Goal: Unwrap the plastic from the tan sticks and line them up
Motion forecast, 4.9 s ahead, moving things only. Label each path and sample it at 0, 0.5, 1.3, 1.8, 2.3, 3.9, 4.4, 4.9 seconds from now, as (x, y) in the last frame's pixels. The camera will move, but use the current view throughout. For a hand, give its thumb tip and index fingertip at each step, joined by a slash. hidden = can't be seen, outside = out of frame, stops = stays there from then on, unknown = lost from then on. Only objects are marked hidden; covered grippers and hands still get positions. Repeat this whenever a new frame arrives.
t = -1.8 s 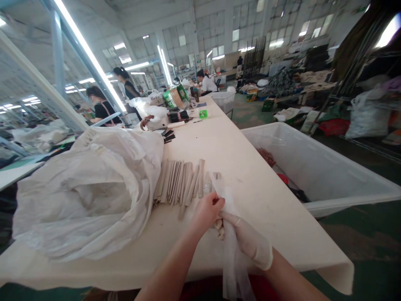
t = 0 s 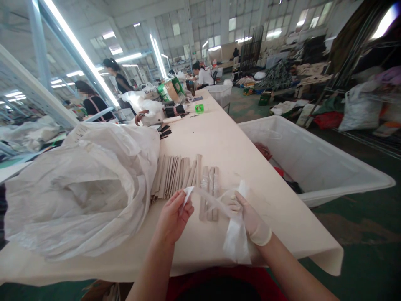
bunch of clear plastic strips: (236, 226) (233, 235) (252, 216) (244, 213) (240, 212) (245, 234) (233, 232) (243, 230)
flat tan stick: (199, 171) (199, 171) (196, 171) (205, 177) (215, 206) (218, 192) (224, 190) (224, 190)
flat tan stick: (190, 176) (190, 176) (186, 173) (195, 172) (199, 200) (208, 179) (215, 170) (209, 172)
left hand: (188, 194)/(187, 196) (211, 201)/(217, 188) (197, 182)/(194, 179) (195, 191)/(196, 198) (196, 221)/(193, 225) (212, 196)/(212, 200) (219, 194)/(214, 200) (209, 193)/(214, 199)

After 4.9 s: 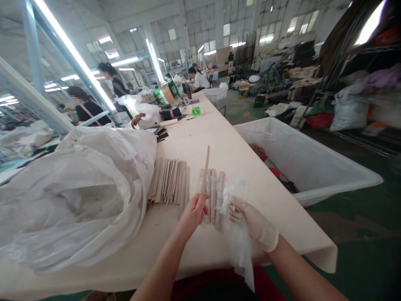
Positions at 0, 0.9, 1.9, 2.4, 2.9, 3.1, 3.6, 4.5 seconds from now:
bunch of clear plastic strips: (239, 232) (248, 202) (242, 217) (239, 226) (246, 232) (237, 235) (226, 234) (266, 225)
flat tan stick: (205, 176) (223, 216) (210, 206) (222, 205) (218, 187) (218, 192) stops
left hand: (205, 196)/(210, 202) (211, 237)/(216, 245) (205, 222)/(207, 219) (213, 221)/(213, 229) (215, 195)/(215, 194) (230, 206)/(230, 214) (227, 200)/(228, 206) (248, 229)/(249, 227)
right hand: (228, 199)/(230, 205) (239, 187)/(237, 188) unknown

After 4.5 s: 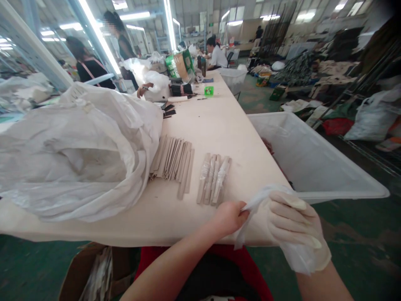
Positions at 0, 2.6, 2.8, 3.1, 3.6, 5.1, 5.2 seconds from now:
bunch of clear plastic strips: (269, 213) (241, 212) (239, 218) (249, 214) (251, 206) (236, 224) (240, 217)
flat tan stick: (190, 171) (192, 165) (194, 169) (197, 163) (220, 192) (223, 179) (218, 173)
flat tan stick: (184, 177) (188, 168) (188, 183) (190, 167) (194, 191) (207, 202) (208, 190)
left hand: (248, 214)/(248, 213) (192, 172)/(189, 170) (192, 175)/(188, 174) (188, 174)/(188, 176) (191, 205)/(186, 212) (214, 187)/(212, 189) (210, 177)/(210, 180)
right hand: (289, 193)/(295, 206) (241, 184)/(244, 196) (246, 181)/(245, 195) (260, 175)/(253, 183) (253, 175)/(249, 183) (244, 180)/(237, 186) (247, 180)/(239, 179)

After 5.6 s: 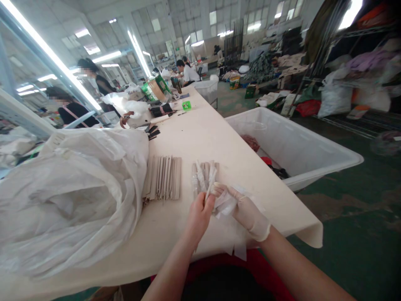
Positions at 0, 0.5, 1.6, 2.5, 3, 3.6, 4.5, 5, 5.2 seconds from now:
bunch of clear plastic strips: (231, 217) (232, 220) hidden (233, 225) (240, 225) (239, 221) (233, 216) stops
flat tan stick: (206, 205) (202, 215) (202, 214) (218, 197) (215, 205) (215, 185) (206, 184) stops
left hand: (212, 196)/(213, 203) (210, 204)/(214, 213) (206, 219)/(205, 214) (197, 217)/(197, 205) (208, 219)/(206, 220) (207, 197)/(208, 199) (209, 199)/(211, 204) (180, 183)/(176, 181) (180, 184)/(175, 182)
right hand: (225, 188)/(220, 184) (225, 190)/(225, 200) unknown

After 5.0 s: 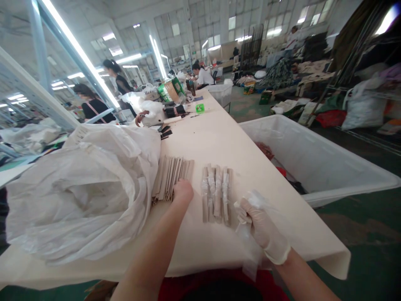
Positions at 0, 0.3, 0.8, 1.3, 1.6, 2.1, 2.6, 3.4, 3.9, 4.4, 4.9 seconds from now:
flat tan stick: (190, 174) (191, 178) (189, 187) (211, 209) (217, 222) (221, 218) (232, 203) (230, 195) (226, 186) hidden hidden
flat tan stick: hidden hidden (184, 183) (190, 204) (196, 209) (201, 203) (212, 196) (217, 185) (230, 193) (221, 189) (208, 198)
flat tan stick: hidden hidden hidden (183, 215) (190, 214) (197, 206) (207, 199) (213, 191) (225, 198) (217, 195) (202, 217)
left hand: (190, 186)/(187, 184) (190, 188)/(185, 185) (184, 194)/(184, 196) (189, 224)/(189, 224) (191, 234)/(190, 237) (204, 235)/(199, 233) (212, 229)/(206, 233) (219, 206)/(218, 215) (235, 222)/(230, 221) (222, 218)/(221, 221) (208, 223)/(211, 224)
right hand: (240, 199)/(239, 208) (239, 201)/(240, 213) (240, 205)/(242, 214) (245, 194)/(248, 205) (246, 195)/(243, 202) unknown

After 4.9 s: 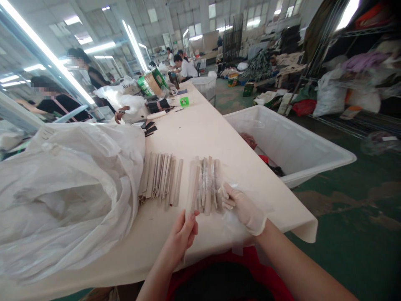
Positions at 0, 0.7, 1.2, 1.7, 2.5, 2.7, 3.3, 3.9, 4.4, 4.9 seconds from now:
bunch of clear plastic strips: (234, 217) (236, 208) (222, 227) (231, 221) (235, 219) (236, 221) (241, 217) (246, 214) (241, 215) (243, 220)
flat tan stick: (192, 189) (207, 210) (212, 185) (220, 196) (219, 180) stops
flat tan stick: (189, 209) (188, 231) (190, 199) (201, 195) (223, 185) (225, 187) (218, 178) (205, 211) (207, 217) (205, 227)
left hand: (194, 213)/(198, 214) (197, 229)/(202, 240) (193, 213)/(194, 210) (206, 213)/(205, 222) (220, 205)/(220, 210) (221, 207)/(219, 212) (214, 202)/(215, 210) (193, 233)/(195, 233) (193, 235)/(196, 234) (191, 243)/(192, 240)
right hand: (223, 183)/(228, 196) (223, 183)/(221, 186) (204, 209)/(206, 212) (223, 186)/(217, 191) (228, 191)/(220, 186) (224, 192)/(215, 190) unknown

